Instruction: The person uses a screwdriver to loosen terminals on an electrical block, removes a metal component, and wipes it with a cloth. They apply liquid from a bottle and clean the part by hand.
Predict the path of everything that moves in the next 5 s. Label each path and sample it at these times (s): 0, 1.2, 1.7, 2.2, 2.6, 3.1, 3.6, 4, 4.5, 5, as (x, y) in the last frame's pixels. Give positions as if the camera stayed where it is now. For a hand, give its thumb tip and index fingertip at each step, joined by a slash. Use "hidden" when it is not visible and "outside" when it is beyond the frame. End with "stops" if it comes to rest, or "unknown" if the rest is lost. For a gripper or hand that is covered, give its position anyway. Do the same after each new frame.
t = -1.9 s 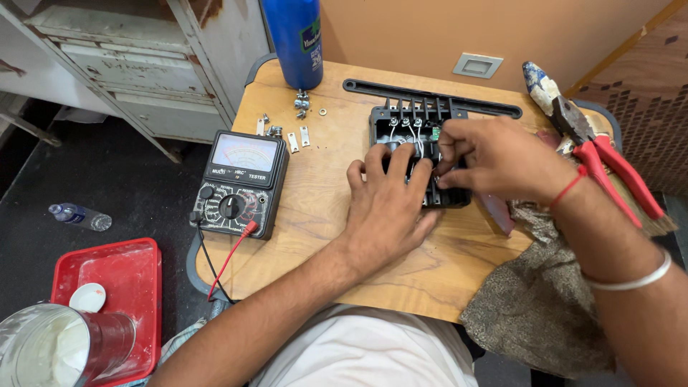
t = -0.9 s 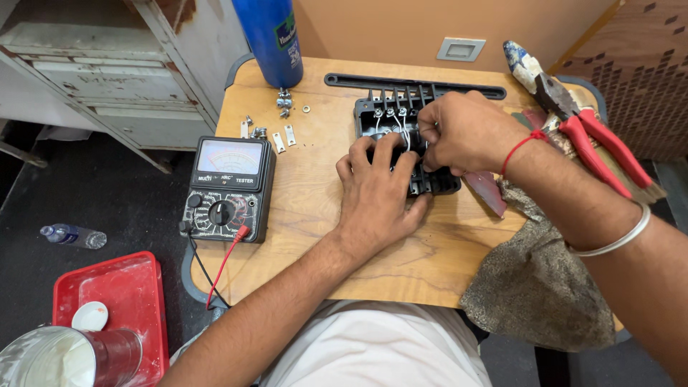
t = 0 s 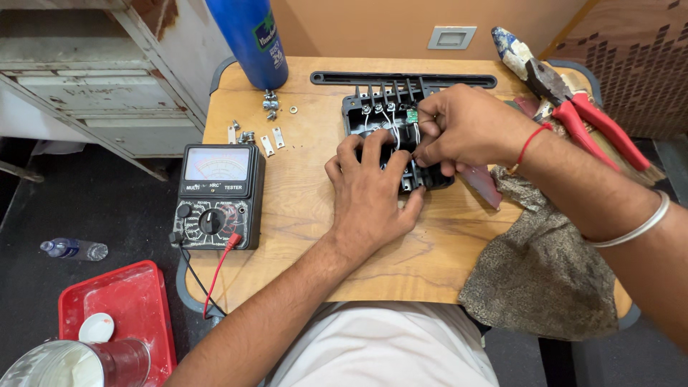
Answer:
amber-handled screwdriver: (494, 126) (494, 126) (494, 126) (494, 126) (496, 122) (596, 71) (531, 113) (531, 124) (521, 122) (512, 104)
left hand: (417, 197)/(405, 157) (417, 197)/(410, 156) (419, 200)/(415, 163) (419, 199)/(419, 162) (416, 199)/(416, 163) (417, 198)/(414, 164) (417, 200)/(414, 164) (417, 198)/(414, 165) (416, 200)/(411, 164) (416, 204)/(406, 166)
right hand: (420, 159)/(447, 138) (420, 162)/(443, 140) (428, 167)/(446, 143) (461, 153)/(463, 147) (496, 135)/(502, 109) (590, 74)/outside (506, 102)/(605, 23) (500, 110)/(605, 33) (485, 112)/(583, 37) (483, 96)/(572, 2)

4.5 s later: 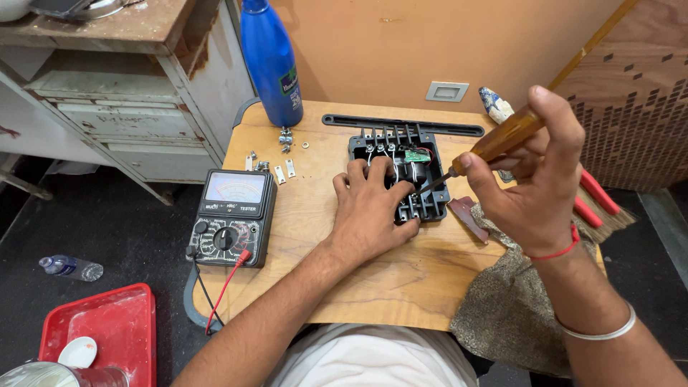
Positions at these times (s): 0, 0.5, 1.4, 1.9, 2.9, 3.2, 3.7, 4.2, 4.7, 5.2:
amber-handled screwdriver: (479, 154) (473, 141) (468, 139) (470, 140) (466, 145) (455, 145) (452, 144) (460, 157) (451, 148) (451, 148)
right hand: (469, 152)/(537, 100) (467, 139)/(526, 76) (452, 139)/(513, 80) (437, 132)/(521, 83) (440, 127)/(507, 83) (461, 129)/(496, 76) (463, 104)/(477, 72) (438, 99)/(473, 65) (452, 93)/(466, 71) (444, 109)/(459, 71)

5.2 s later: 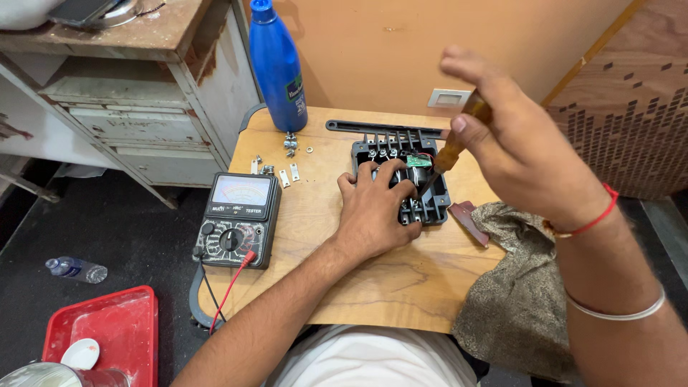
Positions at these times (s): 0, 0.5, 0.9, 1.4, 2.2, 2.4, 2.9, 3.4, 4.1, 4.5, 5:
amber-handled screwdriver: (450, 151) (454, 156) (449, 160) (447, 149) (446, 148) (449, 157) (443, 150) (441, 150) (441, 147) (435, 147) (438, 154)
right hand: (445, 113)/(458, 78) (444, 106)/(461, 85) (424, 117)/(456, 93) (454, 113)/(457, 83) (439, 115)/(455, 74) (434, 120)/(457, 87) (454, 101)/(451, 71) (442, 118)/(451, 83) (424, 111)/(462, 77) (418, 135)/(441, 89) (421, 146)/(427, 105)

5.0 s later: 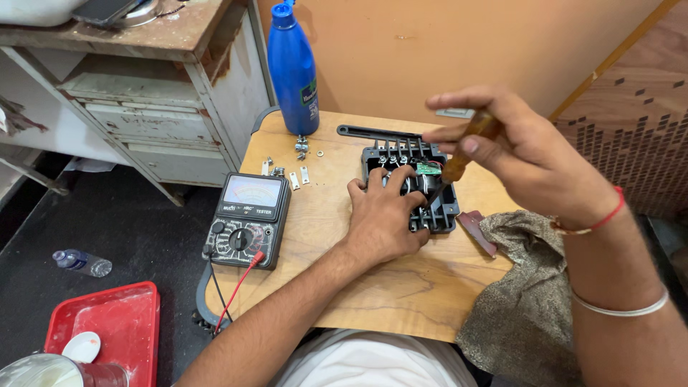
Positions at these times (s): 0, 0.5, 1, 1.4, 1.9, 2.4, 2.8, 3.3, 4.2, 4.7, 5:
amber-handled screwdriver: (457, 164) (454, 161) (457, 161) (460, 162) (456, 160) (452, 157) (451, 160) (451, 159) (458, 158) (443, 173) (442, 167)
right hand: (440, 155)/(448, 116) (456, 141)/(453, 101) (449, 129)/(457, 92) (452, 128)/(467, 96) (454, 146)/(456, 104) (461, 134)/(465, 89) (447, 132)/(457, 86) (439, 131)/(464, 93) (461, 134)/(494, 93) (454, 101)/(471, 142) (468, 76)/(454, 136)

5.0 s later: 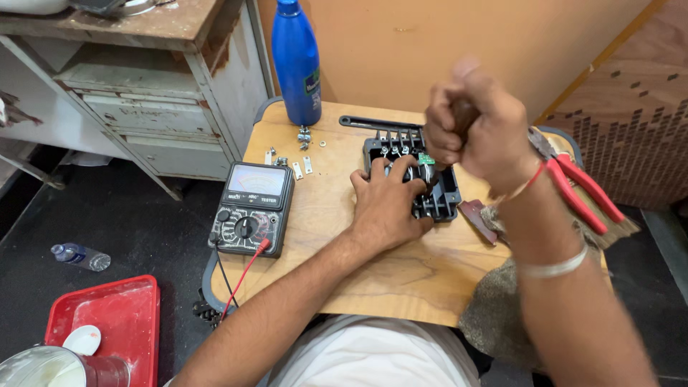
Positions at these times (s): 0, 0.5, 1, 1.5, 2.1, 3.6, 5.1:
amber-handled screwdriver: (447, 157) (452, 165) (462, 163) (452, 168) (452, 172) (453, 173) (439, 168)
right hand: (474, 66)/(459, 127) (513, 70)/(492, 120) (532, 71)/(502, 119) (479, 87)/(488, 136) (494, 106)/(504, 135) (511, 104)/(482, 147) (460, 93)/(473, 132)

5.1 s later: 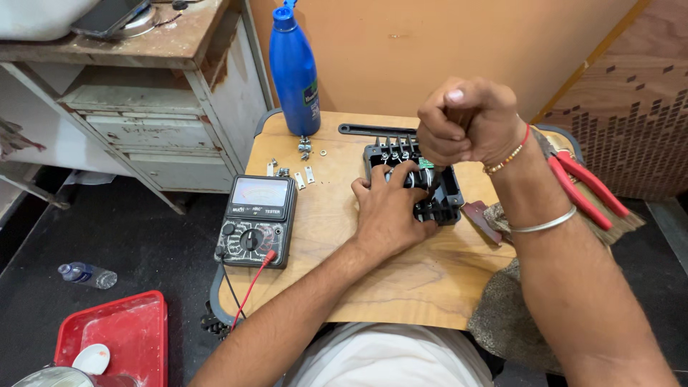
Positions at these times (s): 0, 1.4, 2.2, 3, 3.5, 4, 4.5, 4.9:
amber-handled screwdriver: (440, 169) (453, 168) (543, 127) (478, 148) (476, 154) (482, 168) stops
dirty grey-brown cloth: (516, 296) (516, 296) (516, 296) (516, 296) (516, 296) (516, 296) (516, 296) (558, 305)
left hand: (434, 232)/(425, 204) (430, 232)/(424, 204) (429, 230)/(424, 204) (429, 232)/(423, 201) (429, 230)/(424, 201) (339, 169)/(345, 157) (296, 171)/(296, 162) (320, 193)/(307, 184)
right hand: (457, 94)/(471, 132) (501, 75)/(485, 121) (592, 85)/(590, 106) (490, 181)/(469, 158) (480, 184)/(470, 170) (477, 178)/(475, 168) (515, 250)/(518, 213) (541, 237)/(538, 223)

